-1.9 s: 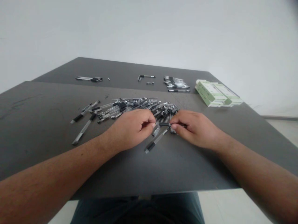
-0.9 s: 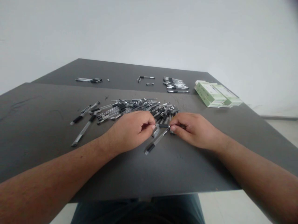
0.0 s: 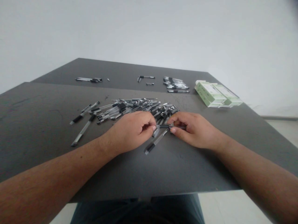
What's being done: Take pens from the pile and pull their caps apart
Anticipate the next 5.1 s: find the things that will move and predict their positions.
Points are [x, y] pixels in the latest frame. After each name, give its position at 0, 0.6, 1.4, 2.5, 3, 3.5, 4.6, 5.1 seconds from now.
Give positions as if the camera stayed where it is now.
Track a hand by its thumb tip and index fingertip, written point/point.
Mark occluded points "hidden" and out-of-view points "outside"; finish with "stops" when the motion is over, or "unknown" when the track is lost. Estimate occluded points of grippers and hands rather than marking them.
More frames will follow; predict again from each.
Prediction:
clear pen with black grip: [169, 126] [166, 126] [166, 127] [167, 124] [168, 122] [171, 120] stops
right hand: [171, 128]/[169, 127] [170, 127]/[169, 129] [171, 128]/[171, 130] [173, 124]/[173, 128] [172, 124]/[172, 126] [174, 121]/[176, 124] stops

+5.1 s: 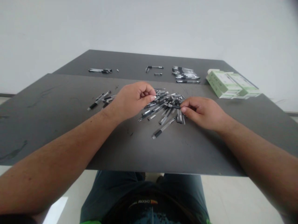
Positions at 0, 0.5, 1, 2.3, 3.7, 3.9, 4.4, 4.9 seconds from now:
clear pen with black grip: [177, 107] [177, 107] [174, 109] [173, 110] [175, 112] stops
left hand: [151, 98]/[152, 97] [160, 104]/[158, 101] [160, 108]/[161, 107] [160, 108]/[162, 109] stops
right hand: [181, 110]/[181, 113] [182, 109]/[181, 112] [179, 112]/[179, 113] [178, 111]/[178, 116] [177, 116]/[178, 115] [177, 112]/[177, 118] [178, 115]/[178, 117] [177, 118]/[179, 116]

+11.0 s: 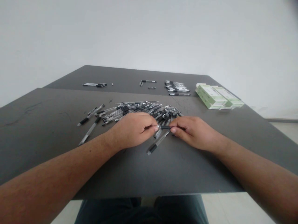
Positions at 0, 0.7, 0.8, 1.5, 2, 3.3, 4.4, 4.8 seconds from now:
clear pen with black grip: [168, 128] [171, 113] [171, 111] [170, 110] [171, 110] [181, 109] [176, 132] [177, 136]
clear pen cap with black clip: [151, 88] [151, 88] [151, 88] [152, 87] [151, 82] [154, 117] [167, 129] [167, 130]
left hand: [156, 127]/[155, 131] [143, 103]/[143, 105] [143, 98]/[142, 99] [149, 89]/[150, 87] [148, 86]/[148, 86] [154, 120]/[157, 117] [163, 131]/[168, 130] [164, 133]/[170, 130]
right hand: [171, 129]/[170, 132] [174, 116]/[173, 117] [175, 114]/[174, 116] [173, 113]/[173, 115] [175, 113]/[173, 114] [180, 115]/[181, 115] [174, 132]/[176, 136] [176, 132]/[175, 137]

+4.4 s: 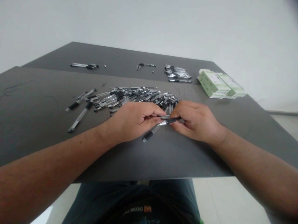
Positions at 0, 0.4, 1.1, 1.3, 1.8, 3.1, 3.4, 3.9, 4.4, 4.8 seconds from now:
clear pen with black grip: [173, 120] [174, 124] [174, 125] [177, 124] [176, 123] [177, 119] [181, 109] [178, 101] [173, 105] [172, 107]
clear pen cap with black clip: [164, 117] [164, 117] [163, 117] [165, 117] [166, 119] [164, 117] [160, 109] [154, 94] [160, 102] [161, 106]
left hand: [160, 119]/[165, 118] [160, 121]/[167, 118] [161, 121]/[169, 116] [160, 119]/[171, 115] [159, 121]/[162, 122] [157, 118]/[164, 117] [152, 110]/[158, 109] [149, 95]/[150, 97] [152, 102]/[153, 104] [152, 107]/[156, 107]
right hand: [172, 120]/[173, 124] [173, 120]/[172, 125] [176, 121]/[171, 126] [179, 120]/[174, 125] [173, 120]/[174, 125] [174, 120]/[173, 123] [175, 115]/[176, 111] [179, 104]/[177, 104] [176, 108]/[173, 108] [174, 110]/[171, 110]

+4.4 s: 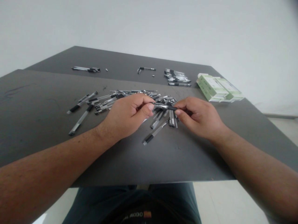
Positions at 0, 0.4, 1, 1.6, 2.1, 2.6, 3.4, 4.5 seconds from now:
clear pen cap with black clip: [160, 106] [161, 109] [162, 110] [162, 110] stops
left hand: [152, 105]/[153, 108] [153, 110]/[157, 110] [154, 111]/[157, 113] [154, 111]/[154, 115] [153, 111]/[153, 116] [153, 111]/[152, 117] [153, 112]/[152, 118] [153, 113]/[149, 120]
right hand: [176, 111]/[173, 112] [174, 114]/[171, 113] [174, 114]/[170, 114] [173, 115]/[170, 114] [175, 114]/[170, 114] [175, 115]/[170, 115] stops

